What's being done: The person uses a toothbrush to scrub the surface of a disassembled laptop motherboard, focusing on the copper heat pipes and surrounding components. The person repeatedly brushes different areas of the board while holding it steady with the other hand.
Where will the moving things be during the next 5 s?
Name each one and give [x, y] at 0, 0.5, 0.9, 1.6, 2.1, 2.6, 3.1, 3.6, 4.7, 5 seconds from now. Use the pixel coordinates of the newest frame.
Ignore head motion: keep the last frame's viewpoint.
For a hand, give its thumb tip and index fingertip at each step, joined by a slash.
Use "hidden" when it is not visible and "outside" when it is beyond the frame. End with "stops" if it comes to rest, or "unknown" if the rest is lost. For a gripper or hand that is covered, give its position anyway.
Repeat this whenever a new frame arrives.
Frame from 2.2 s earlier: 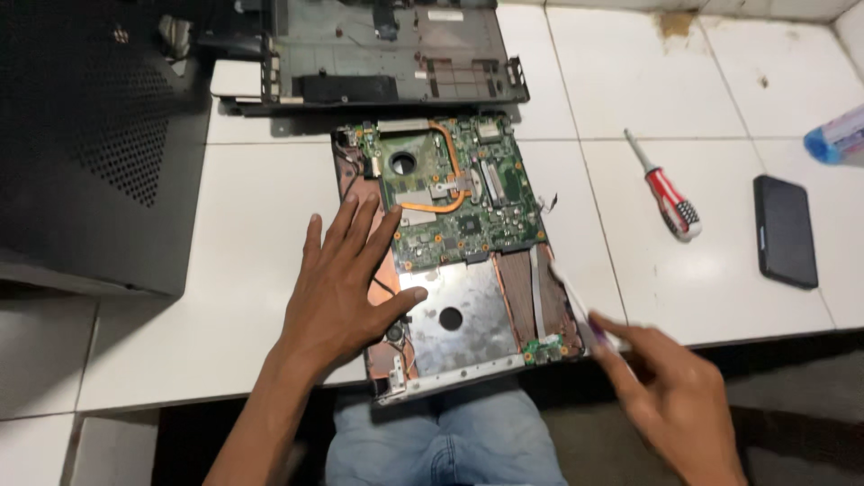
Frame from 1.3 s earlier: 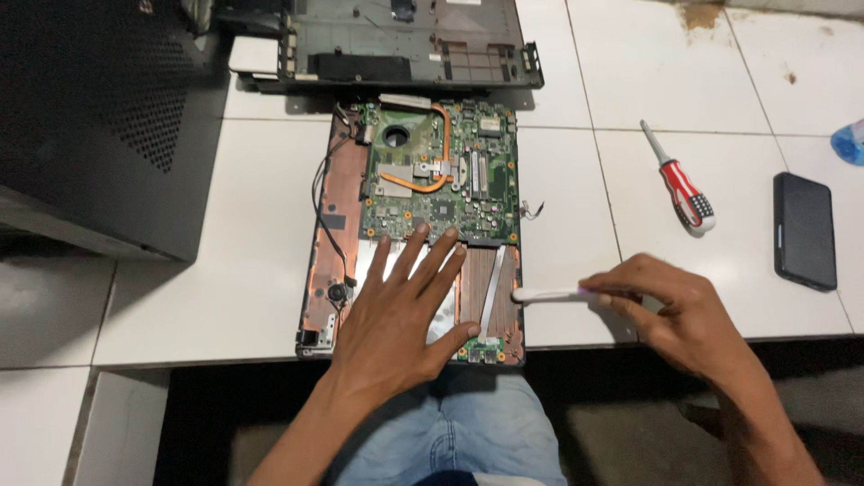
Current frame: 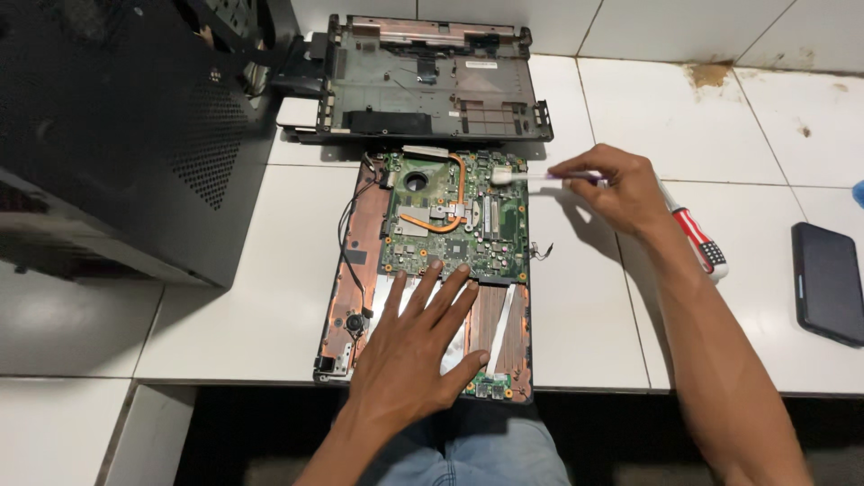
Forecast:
white and purple toothbrush: [547, 177] [544, 186] [546, 173] [521, 166] [499, 164] [485, 155] [437, 162] [425, 163] [526, 170] [533, 162]
open laptop chassis with motherboard: [432, 267] [463, 279] stops
left hand: [486, 353]/[476, 286] [429, 321]/[429, 260] [387, 273]/[364, 220] [391, 256]/[366, 193] stops
right hand: [571, 183]/[555, 171] [571, 196]/[551, 180] [570, 183]/[551, 167] [548, 174]/[528, 163] [534, 174]/[511, 163] [523, 171]/[494, 152] [477, 174]/[455, 165] [464, 186]/[428, 160] [558, 175]/[539, 166] [566, 169]/[550, 155]

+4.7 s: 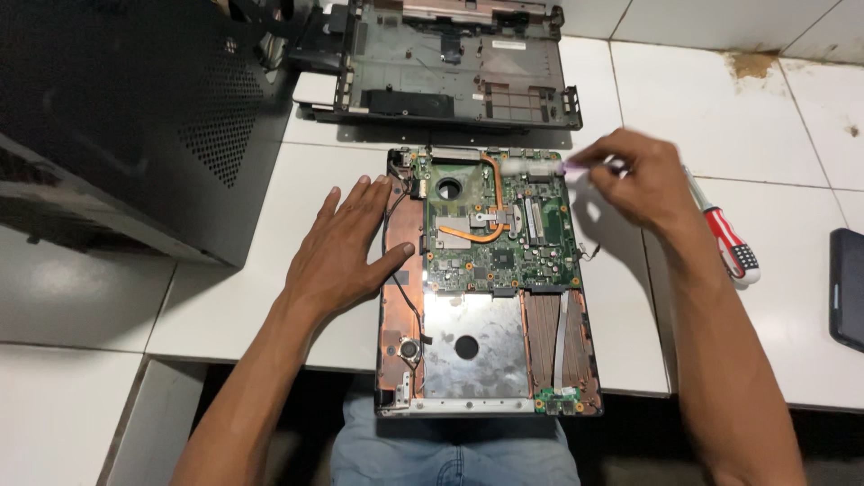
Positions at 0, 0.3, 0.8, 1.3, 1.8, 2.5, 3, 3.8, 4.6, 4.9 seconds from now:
white and purple toothbrush: [560, 166] [568, 157] [587, 166] [554, 170] [535, 190] [514, 192] [487, 173] [492, 179] [527, 179] [531, 193]
right hand: [595, 173]/[575, 163] [604, 167]/[587, 151] [615, 172]/[598, 165] [591, 180]/[573, 166] [572, 188]/[552, 179] [550, 187]/[534, 182] [530, 187]/[506, 171] [529, 188]/[510, 179] [552, 174]/[551, 172] [548, 164]/[569, 185]

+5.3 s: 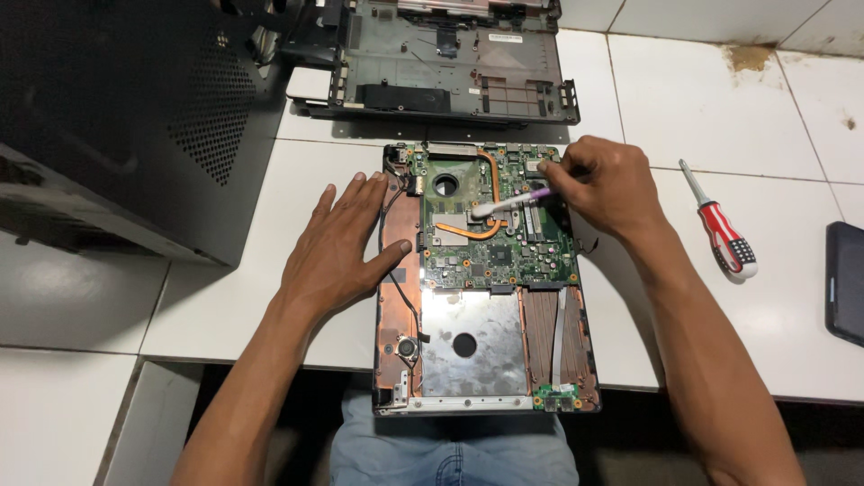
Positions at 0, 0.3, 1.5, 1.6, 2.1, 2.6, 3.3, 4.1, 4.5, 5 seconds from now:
white and purple toothbrush: [527, 197] [503, 186] [496, 203] [495, 191] [487, 187] [494, 182] [489, 203] [494, 189] [493, 199] [498, 198]
right hand: [543, 160]/[567, 182] [520, 179]/[538, 178] [516, 189]/[529, 188] [516, 182]/[528, 176] [516, 179]/[517, 175] [527, 179]/[526, 173] [520, 195]/[520, 190] [528, 181]/[528, 176] [525, 188]/[525, 184] [532, 187]/[532, 184]

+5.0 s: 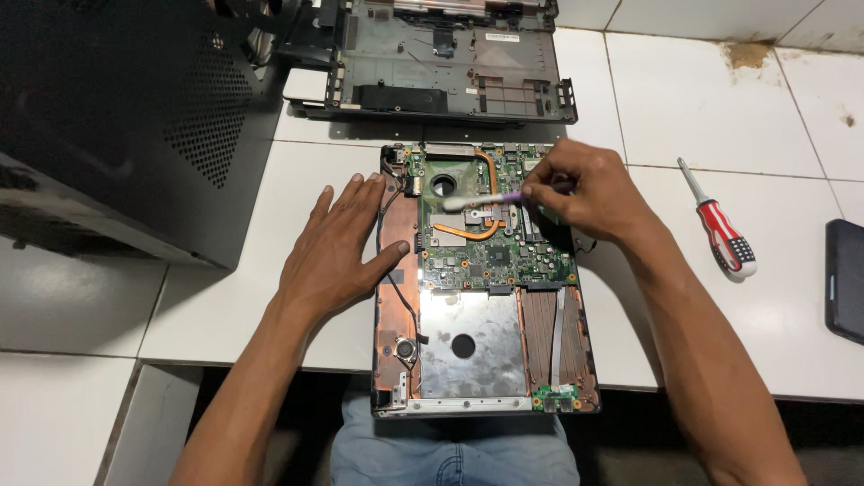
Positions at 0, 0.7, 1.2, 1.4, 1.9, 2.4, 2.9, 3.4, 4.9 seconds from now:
white and purple toothbrush: [497, 198] [531, 194] [556, 203] [565, 234] [521, 278] [528, 258] [523, 250] [525, 289] [523, 277]
left hand: [409, 247]/[384, 181] [409, 245]/[384, 181] [402, 245]/[380, 179] [401, 245]/[381, 179] [407, 258]/[403, 197] stops
right hand: [531, 187]/[530, 184] [567, 195]/[568, 190] [587, 204]/[590, 216] [598, 253]/[586, 239] [533, 317]/[528, 284] [532, 310]/[531, 270] [524, 289]/[525, 264] [526, 332]/[526, 294] [529, 314]/[524, 276]

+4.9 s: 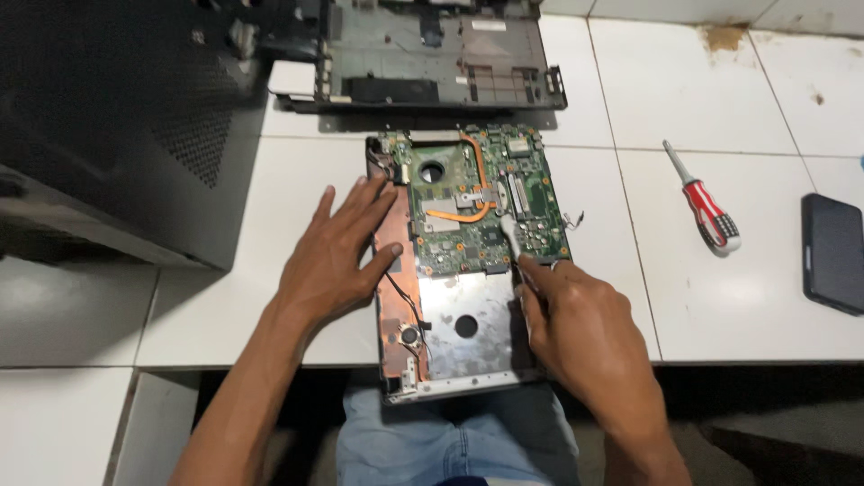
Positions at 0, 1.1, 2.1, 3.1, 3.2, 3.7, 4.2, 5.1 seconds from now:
white and purple toothbrush: [518, 259] [536, 292] [536, 291] [515, 289] [532, 277] [537, 276] [509, 287] [490, 276]
right hand: [526, 295]/[520, 259] [550, 340]/[543, 297] [549, 328]/[540, 291] [534, 327]/[524, 289] [547, 313]/[540, 273] [555, 312]/[546, 272] [526, 323]/[517, 285] [505, 314]/[498, 277]

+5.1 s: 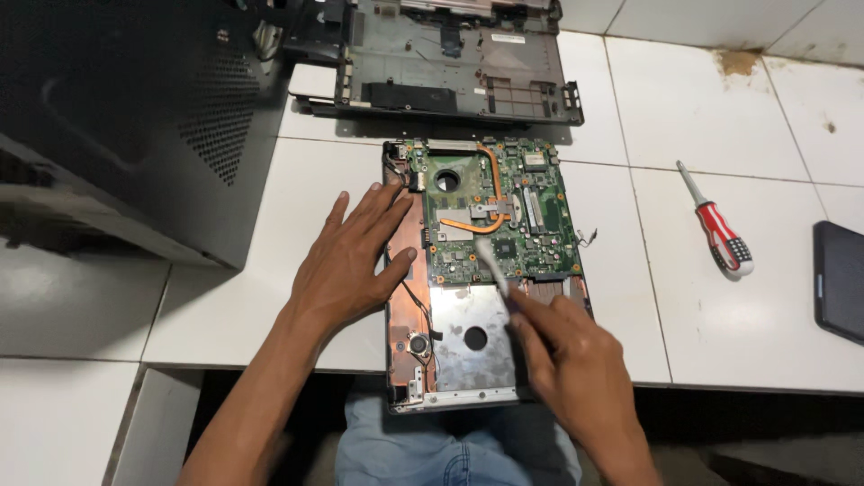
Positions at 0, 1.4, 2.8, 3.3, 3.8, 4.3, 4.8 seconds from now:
white and purple toothbrush: [504, 288] [504, 297] [494, 303] [496, 302] [496, 301] [501, 297] [506, 293]
right hand: [517, 327]/[511, 289] [518, 339]/[507, 297] [507, 343]/[497, 303] [512, 340]/[503, 304] [513, 336]/[507, 301] stops

